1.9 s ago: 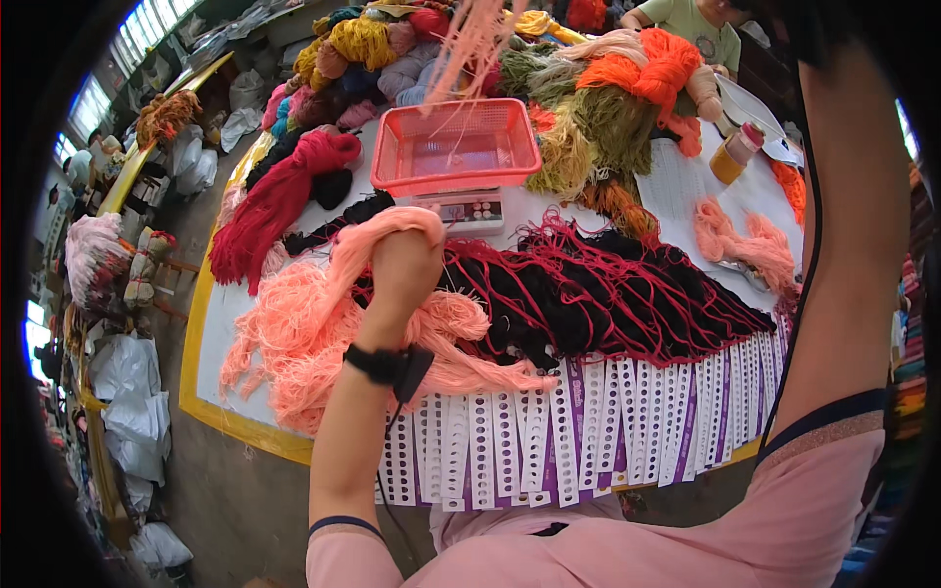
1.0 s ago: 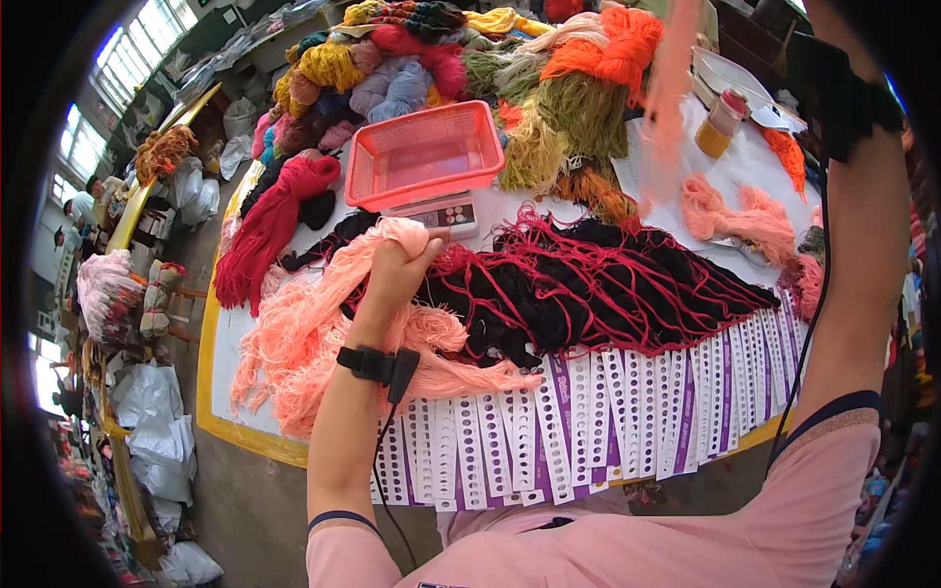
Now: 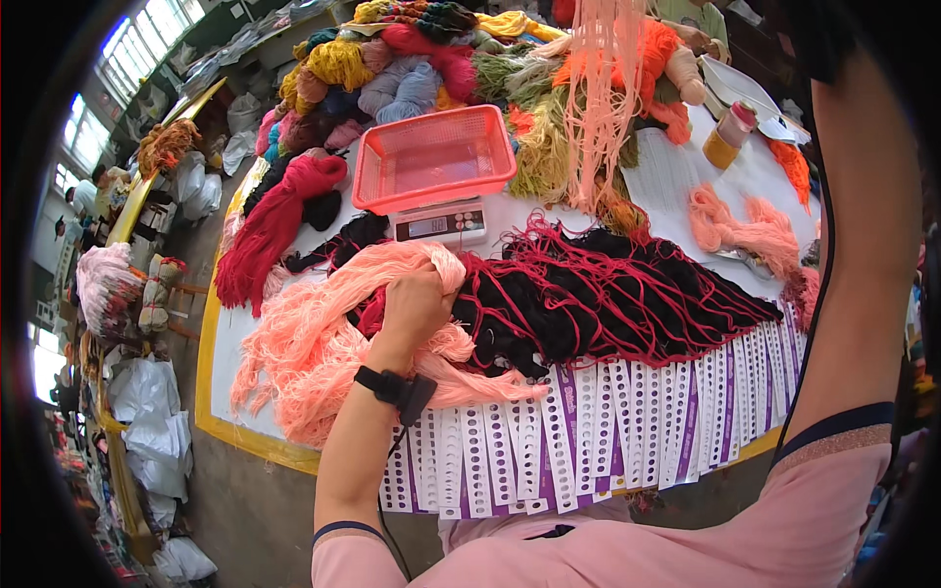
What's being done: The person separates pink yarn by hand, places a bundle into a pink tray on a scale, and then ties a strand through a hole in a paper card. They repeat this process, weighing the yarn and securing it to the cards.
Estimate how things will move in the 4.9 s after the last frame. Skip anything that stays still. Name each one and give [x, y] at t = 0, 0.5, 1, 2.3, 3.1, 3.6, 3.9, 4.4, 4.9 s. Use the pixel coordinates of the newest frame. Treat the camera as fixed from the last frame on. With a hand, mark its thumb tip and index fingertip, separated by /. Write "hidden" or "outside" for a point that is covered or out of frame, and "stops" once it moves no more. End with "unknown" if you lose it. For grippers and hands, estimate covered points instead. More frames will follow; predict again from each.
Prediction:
large pink yarn skein: [324, 335] [315, 335] [318, 332] [348, 352] [382, 365] [413, 396] [411, 394] [409, 401] [312, 351]
small pink yarn bundle: [603, 96] [452, 74] [443, 158] [440, 170] [510, 152] [726, 386] [719, 385] [715, 386] [707, 343]
left hand: [454, 286]/[443, 281] [459, 289]/[452, 285] [461, 291]/[451, 286] [317, 222]/[346, 222] [323, 217]/[344, 217] [582, 382]/[585, 379] [577, 389]/[569, 398] [564, 384]/[565, 380] [124, 325]/[128, 317]

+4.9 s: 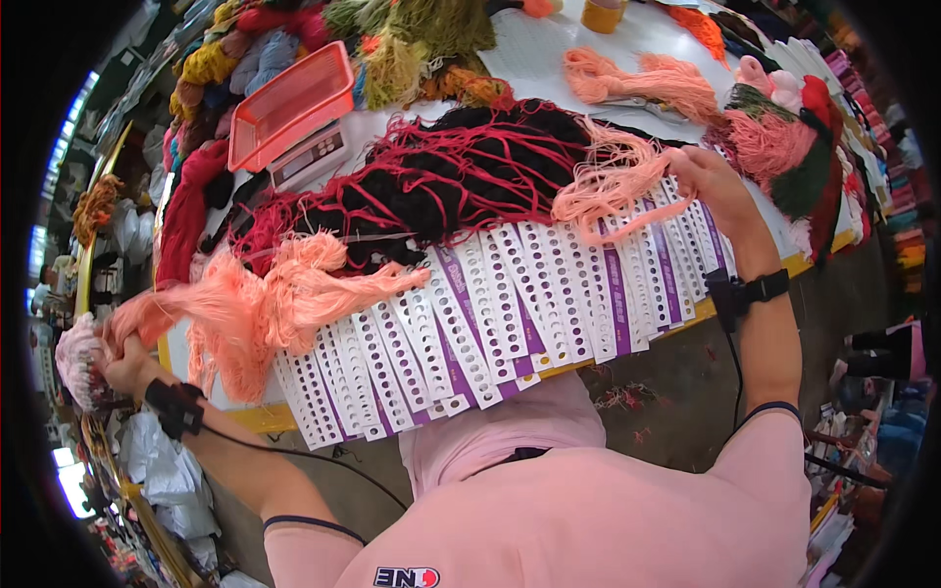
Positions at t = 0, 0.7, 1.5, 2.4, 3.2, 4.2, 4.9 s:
large pink yarn skein: [250, 309] [292, 283] [306, 287] [305, 296] [305, 291] [285, 299] [293, 294]
small pink yarn bundle: [615, 188] [618, 156] [652, 214] [640, 217] [640, 223] [438, 259] [454, 266]
white and purple punched paper card: [476, 312] [476, 312] [495, 324] [494, 335] [492, 334] [503, 333] [492, 334]
left hand: [94, 339]/[95, 331] [243, 241]/[255, 227] [475, 266]/[467, 262] [474, 263]/[476, 265] [450, 262]/[455, 270] [357, 245]/[372, 244] [439, 257]/[448, 255]
right hand: [679, 148]/[667, 162] [771, 121]/[770, 123] [504, 224]/[499, 232] [485, 256]/[487, 250] [484, 270]/[487, 257] [491, 262]/[502, 251] [476, 271]/[477, 262]

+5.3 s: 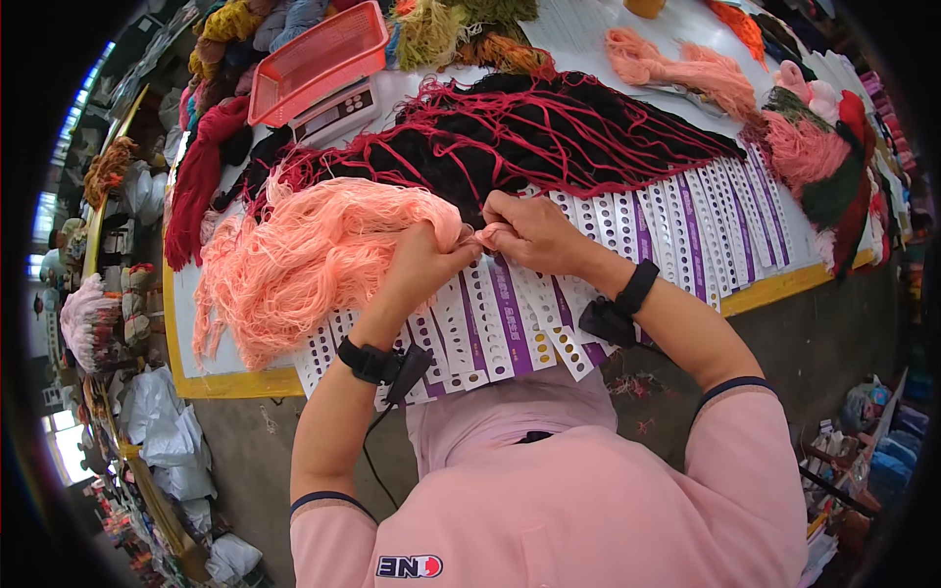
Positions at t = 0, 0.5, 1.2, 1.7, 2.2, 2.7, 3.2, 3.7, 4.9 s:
large pink yarn skein: [306, 262] [264, 266] [311, 282] [297, 271] [303, 267] [302, 270] [300, 272] [301, 266] [278, 279]
small pink yarn bundle: [485, 235] [391, 240] [398, 222] [372, 214] [376, 219] [378, 220] [381, 215] [367, 211] [263, 173]
white and purple punched paper card: [541, 309] [525, 311] [540, 306] [531, 298] [529, 296] [509, 304] [511, 305] [519, 308] [518, 295]
left hand: [476, 248]/[472, 251] [298, 229]/[301, 249] [459, 332]/[491, 298] [470, 220]/[447, 221] [466, 223]/[444, 229] [468, 231]/[445, 231] [473, 243]/[456, 235] [465, 230]/[460, 230] [375, 212]/[424, 194]
right hand: [487, 234]/[500, 227] [487, 261]/[487, 220] [516, 262]/[496, 241] [482, 226]/[482, 214] [483, 229]/[490, 221] [485, 232]/[491, 223] [485, 229]/[494, 222] [493, 231]/[500, 223] [406, 248]/[405, 246]

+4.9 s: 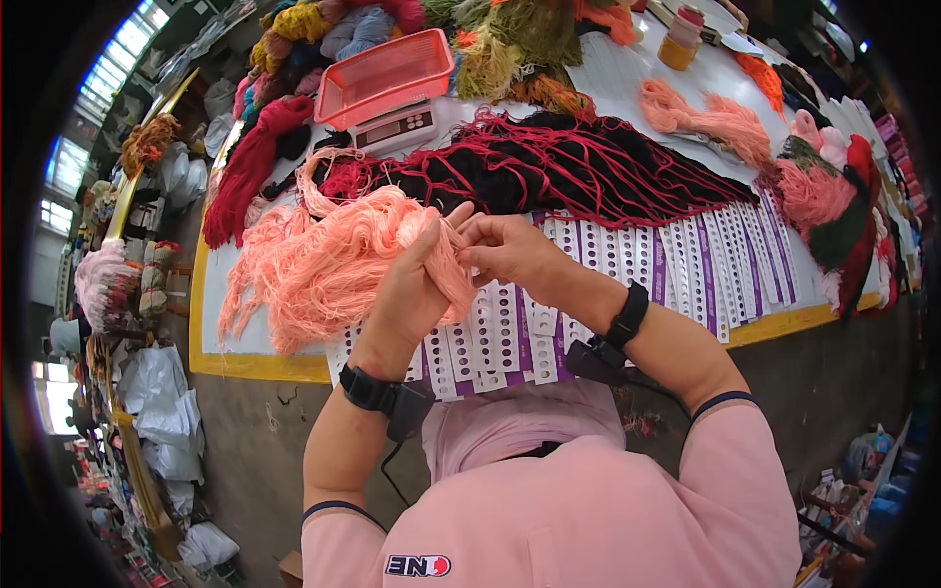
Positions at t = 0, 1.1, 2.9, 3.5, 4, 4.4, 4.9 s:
large pink yarn skein: [331, 265] [340, 255] [294, 254] stops
small pink yarn bundle: hidden [480, 247] [328, 33] [364, 88] stops
left hand: [431, 218]/[474, 210] [442, 269]/[446, 271] [376, 200]/[381, 204] [378, 203]/[384, 204] [374, 202]/[379, 203] stops
right hand: [456, 254]/[453, 254] [496, 258]/[488, 263] outside [457, 99]/[443, 69] [453, 102]/[443, 71] [447, 101]/[436, 70] [442, 75]/[444, 69]

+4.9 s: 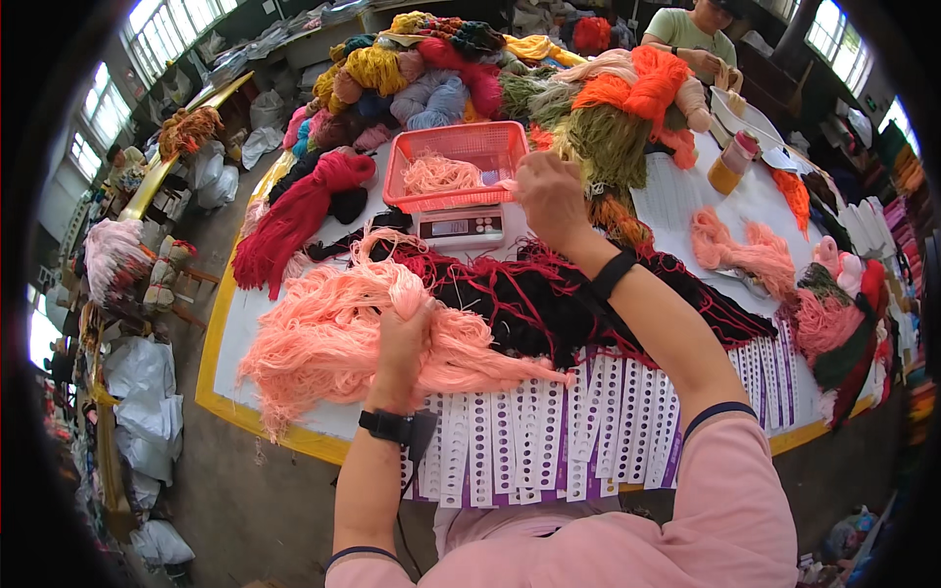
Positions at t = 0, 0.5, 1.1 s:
large pink yarn skein: [338, 331] [421, 364] [433, 381]
small pink yarn bundle: [445, 175] [568, 310] [567, 315]
left hand: [430, 301]/[430, 302] [553, 340]/[560, 348] [584, 384]/[584, 389]
right hand: [522, 184]/[525, 178] [631, 347]/[595, 361] [602, 370]/[581, 371]

